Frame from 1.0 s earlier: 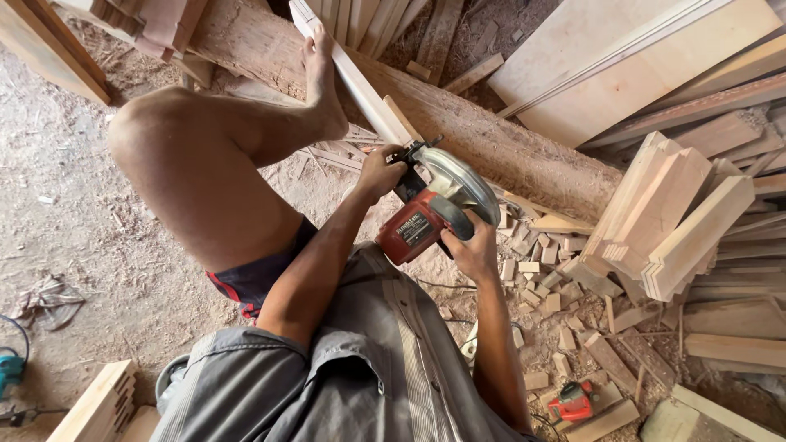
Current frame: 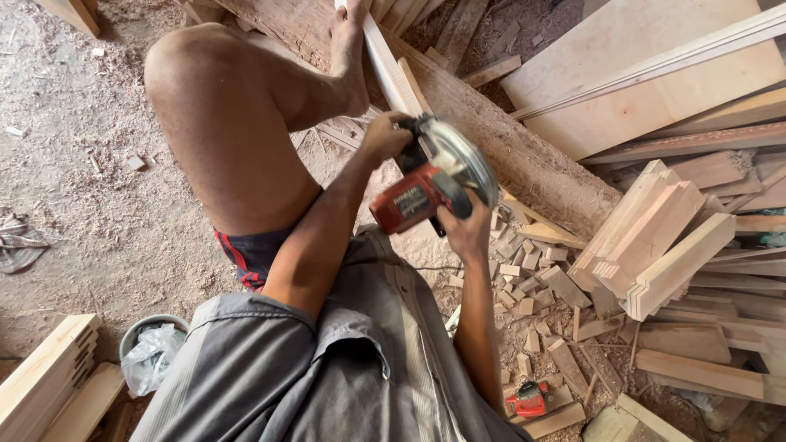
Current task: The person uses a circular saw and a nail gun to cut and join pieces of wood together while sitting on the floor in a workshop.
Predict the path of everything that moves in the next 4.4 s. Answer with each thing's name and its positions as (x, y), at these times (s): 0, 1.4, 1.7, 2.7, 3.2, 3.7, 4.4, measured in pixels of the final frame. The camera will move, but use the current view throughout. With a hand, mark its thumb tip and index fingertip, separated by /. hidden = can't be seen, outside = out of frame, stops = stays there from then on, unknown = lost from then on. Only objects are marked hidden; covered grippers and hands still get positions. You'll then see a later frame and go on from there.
red and silver circular saw: (435, 176) (429, 199) (463, 234) (438, 203) (423, 179) (416, 172) (415, 171)
pale wooden plank with notched ends: (382, 59) (371, 42) (361, 30) (379, 50) (372, 56) stops
left hand: (407, 138)/(414, 122) (415, 134)/(396, 113) (408, 110)/(394, 112) (395, 132)/(394, 117) (393, 136)/(399, 122) (392, 131)/(398, 115) (389, 132)/(396, 115)
right hand: (441, 208)/(445, 202) (436, 232)/(445, 210) (452, 256)/(458, 231) (441, 237)/(452, 214) (429, 207)/(432, 201) (423, 203)/(427, 205) (420, 205)/(424, 203)

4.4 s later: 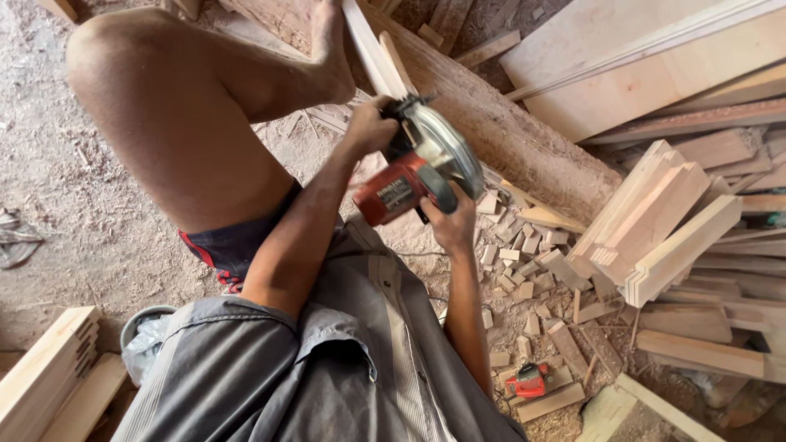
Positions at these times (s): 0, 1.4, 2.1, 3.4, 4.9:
red and silver circular saw: (420, 166) (499, 268) (505, 277) (481, 298) (418, 379)
pale wooden plank with notched ends: (371, 52) (406, 48) (432, 56) (511, 96) hidden
left hand: (391, 126)/(398, 106) (418, 87)/(420, 82) (423, 38)/(446, 70) (482, 101)/(484, 126) (601, 244)/(587, 246)
right hand: (425, 202)/(430, 200) (469, 294)/(482, 263) (467, 302)/(484, 263) (445, 317)/(471, 284) (400, 383)/(427, 366)

